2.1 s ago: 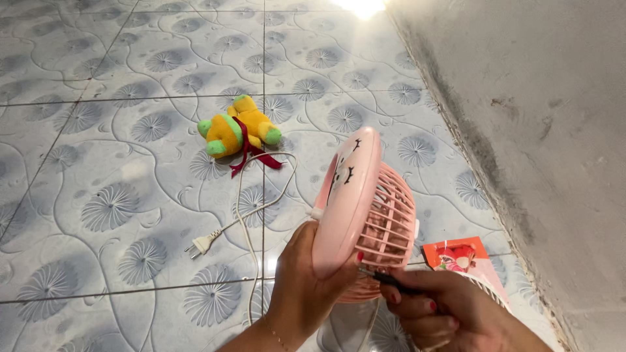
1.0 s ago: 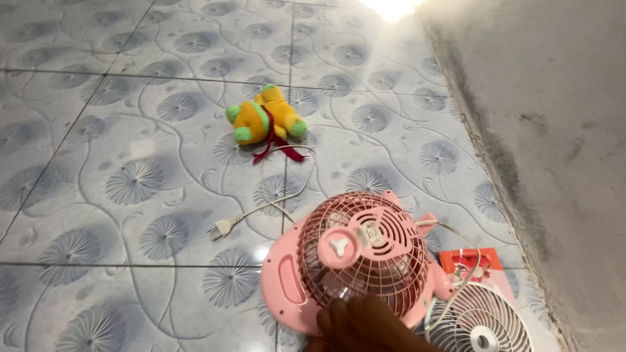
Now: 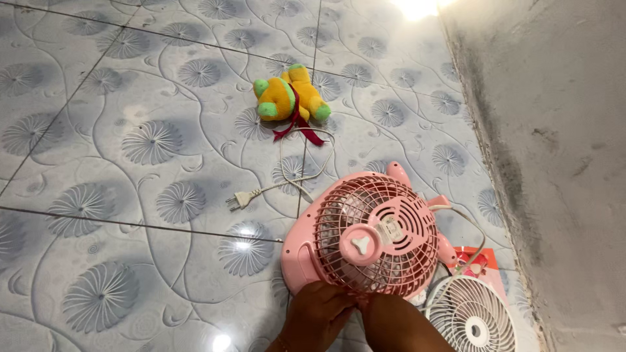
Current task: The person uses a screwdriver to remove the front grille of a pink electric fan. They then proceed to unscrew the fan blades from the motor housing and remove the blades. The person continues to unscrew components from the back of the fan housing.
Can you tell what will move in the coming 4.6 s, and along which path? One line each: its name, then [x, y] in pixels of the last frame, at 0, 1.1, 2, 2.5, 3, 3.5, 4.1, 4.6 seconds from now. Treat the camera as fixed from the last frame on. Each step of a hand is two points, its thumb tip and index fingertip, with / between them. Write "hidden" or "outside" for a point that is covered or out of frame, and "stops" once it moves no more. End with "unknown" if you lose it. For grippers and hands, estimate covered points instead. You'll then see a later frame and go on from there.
right hand: [359, 315]/[364, 312] [362, 320]/[365, 324] [369, 298]/[374, 315] [384, 320]/[378, 315] [372, 322]/[366, 324] [381, 317]/[376, 305] [365, 301]/[385, 321] [374, 313]/[362, 300]

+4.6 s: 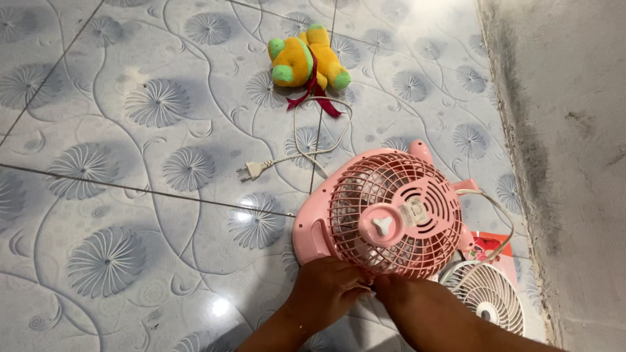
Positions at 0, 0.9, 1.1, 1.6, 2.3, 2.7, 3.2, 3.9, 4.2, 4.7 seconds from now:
pink electric fan: [381, 217] [381, 219] [388, 217] [378, 209] [386, 206] stops
black-handled screwdriver: hidden [425, 275] [420, 296] [439, 308] [422, 301] [421, 298] [420, 294] [416, 291] [415, 292] hidden
left hand: [368, 296]/[365, 283] [356, 299]/[357, 282] [370, 274]/[379, 273] [385, 281]/[378, 302] [401, 305]/[414, 283] [411, 302]/[412, 290] [409, 294]/[412, 285] [406, 293]/[407, 286] [409, 294]/[407, 289] [405, 296]/[406, 291]
right hand: [386, 299]/[374, 284] [445, 284]/[432, 273] [416, 307]/[416, 293] [433, 311]/[434, 300] [427, 310]/[416, 293] [417, 314]/[402, 290] [421, 290]/[424, 316] [431, 304]/[432, 302] [412, 307]/[425, 306] [412, 302]/[424, 308]

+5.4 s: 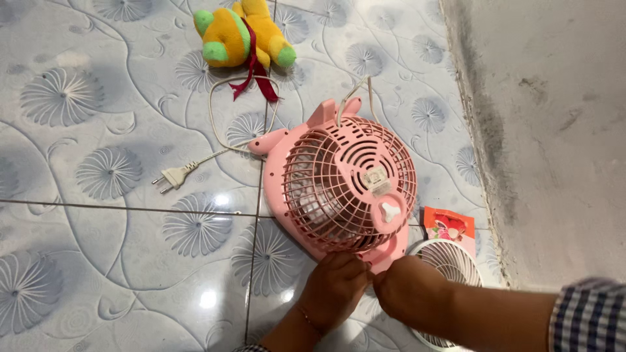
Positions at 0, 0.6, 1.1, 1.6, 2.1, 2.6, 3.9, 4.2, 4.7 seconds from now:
right hand: [404, 301]/[400, 293] [409, 295]/[407, 292] [381, 280]/[399, 302] [392, 286]/[383, 270] [398, 293]/[393, 286] [379, 277]/[395, 309] [402, 290]/[396, 281] [384, 287]/[386, 275] [388, 286]/[391, 280]

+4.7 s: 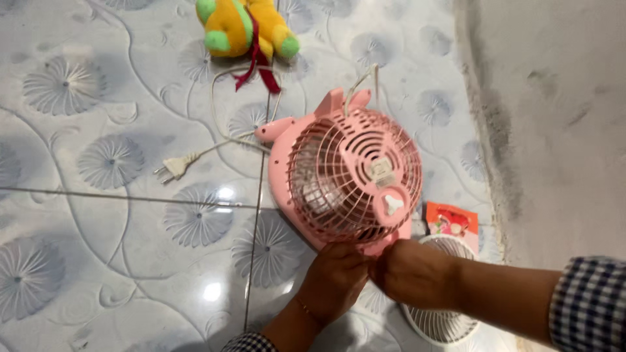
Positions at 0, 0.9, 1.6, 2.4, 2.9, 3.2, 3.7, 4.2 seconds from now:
pink electric fan: [345, 183] [345, 181] [346, 181] [345, 181] [339, 183] [344, 179] [330, 199] [333, 210]
black-handled screwdriver: hidden hidden hidden [415, 253] [405, 273] [395, 263] [395, 260] [400, 271]
left hand: [368, 274]/[372, 269] [368, 272]/[372, 266] [365, 276]/[367, 270] [368, 277]/[384, 248] [320, 269]/[306, 251] [301, 225]/[315, 222] [325, 264]/[312, 250] [375, 287]/[385, 266]
right hand: [389, 280]/[393, 275] [386, 280]/[386, 270] [379, 278]/[382, 274] [416, 252]/[405, 252] [418, 260]/[404, 272] [418, 253]/[397, 261] [397, 258]/[397, 255] [402, 274]/[399, 262]

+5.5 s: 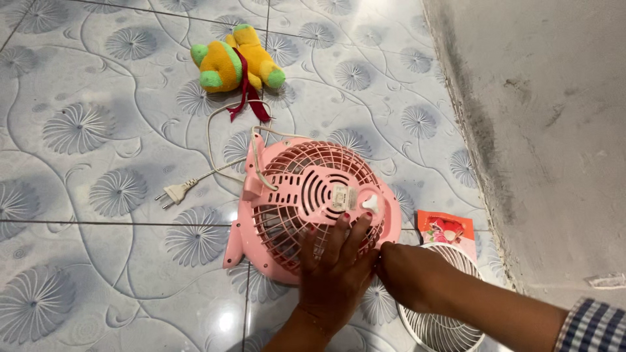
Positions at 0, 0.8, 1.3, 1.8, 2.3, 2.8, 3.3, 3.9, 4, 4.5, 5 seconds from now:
black-handled screwdriver: hidden hidden hidden hidden [383, 259] hidden hidden hidden [381, 257] [383, 258] [411, 243]
left hand: [376, 258]/[372, 247] [369, 254]/[367, 242] [369, 254]/[369, 234] [370, 255]/[373, 238] [367, 253]/[361, 255] [371, 253]/[362, 248] [366, 253]/[364, 242] [367, 252]/[364, 244] [367, 252]/[365, 241] stops
right hand: [380, 270]/[392, 274] [386, 265]/[391, 275] [400, 273]/[399, 272] [391, 282]/[396, 284] [380, 250]/[390, 280] [377, 255]/[380, 269] [388, 264]/[395, 268] [387, 264]/[383, 253] [384, 269]/[393, 259] [373, 261]/[396, 277] [384, 258]/[395, 249]

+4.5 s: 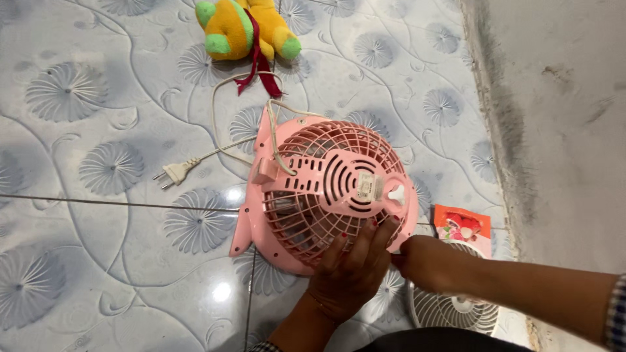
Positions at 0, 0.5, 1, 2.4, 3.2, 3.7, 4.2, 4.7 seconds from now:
pink electric fan: [330, 196] [329, 196] [338, 195] [342, 189] [374, 221] [373, 231] [373, 235] [365, 199]
black-handled screwdriver: [396, 258] [427, 245] [458, 231] [474, 183] [480, 177] [485, 188] [430, 258] [425, 245]
left hand: [383, 255]/[379, 243] [382, 254]/[382, 240] [373, 260]/[384, 245] [426, 230]/[377, 137] [429, 216]/[413, 223] [407, 226]/[397, 224] [399, 196]/[409, 144] [445, 246]/[400, 170]
right hand: [385, 260]/[408, 279] [398, 260]/[411, 251] [439, 236]/[436, 254] [424, 214]/[406, 184] [435, 189]/[420, 209] [452, 212]/[444, 232] [394, 264]/[403, 228] [434, 242]/[430, 222]

